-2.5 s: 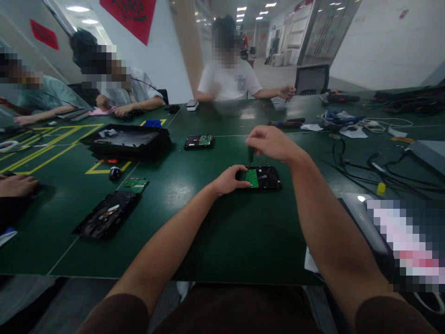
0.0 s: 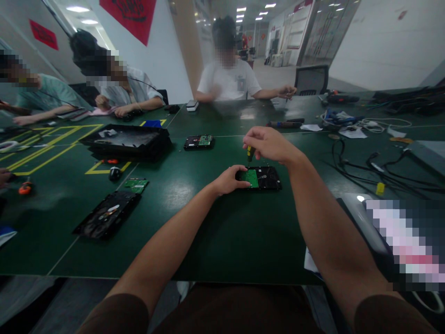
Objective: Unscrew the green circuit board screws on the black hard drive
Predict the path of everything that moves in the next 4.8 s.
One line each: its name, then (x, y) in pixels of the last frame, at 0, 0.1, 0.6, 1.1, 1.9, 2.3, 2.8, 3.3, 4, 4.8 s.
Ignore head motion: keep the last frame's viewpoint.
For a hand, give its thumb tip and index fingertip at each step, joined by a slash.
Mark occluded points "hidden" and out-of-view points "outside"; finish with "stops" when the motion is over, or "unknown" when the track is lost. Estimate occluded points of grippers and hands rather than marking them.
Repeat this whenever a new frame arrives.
yellow and black screwdriver: (250, 152) (248, 151) (250, 152) (252, 153) (249, 152) (250, 148) (256, 135) (259, 109) (270, 130) (279, 147)
black hard drive with green circuit board: (259, 178) (259, 178) (259, 178) (258, 179) (259, 178) (258, 178) (258, 178) (258, 178) (257, 180) (246, 186)
left hand: (250, 184)/(248, 169) (250, 185)/(248, 169) (250, 184)/(248, 169) (250, 185)/(248, 169) (250, 185)/(248, 169) (250, 185)/(248, 169) (249, 184)/(247, 169) (253, 182)/(248, 166) (255, 193)/(245, 160) (255, 189)/(229, 166)
right hand: (242, 139)/(245, 144) (242, 136)/(243, 145) (243, 138)/(245, 145) (246, 141)/(247, 145) (239, 145)/(243, 149) (244, 154)/(244, 149) (248, 139)/(251, 134) (250, 105)/(251, 107) (270, 168)/(268, 168) (273, 157)/(274, 161)

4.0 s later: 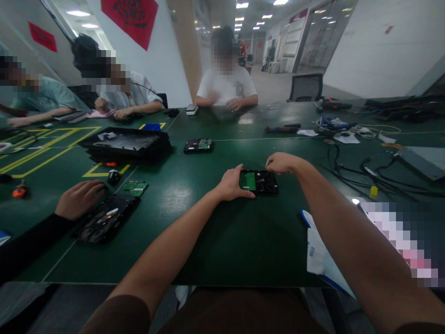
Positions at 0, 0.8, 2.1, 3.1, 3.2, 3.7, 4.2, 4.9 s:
yellow and black screwdriver: (269, 135) (277, 151) (279, 166) (278, 169) (278, 169) (278, 170) (274, 166) (262, 159)
black hard drive with green circuit board: (257, 183) (245, 189) (248, 183) stops
left hand: (254, 196)/(244, 163) (254, 192)/(229, 169) (244, 171)/(242, 159) (242, 171)/(244, 162) (240, 170)/(243, 163) (238, 167)/(242, 164) (244, 177)/(248, 166) (244, 176)/(249, 169)
right hand: (269, 171)/(267, 172) (271, 161)/(273, 164) (271, 169)/(272, 170) (271, 170)/(272, 171) (271, 170)/(271, 171) (271, 171)/(271, 172) (269, 171)/(270, 173) (254, 164)/(256, 165)

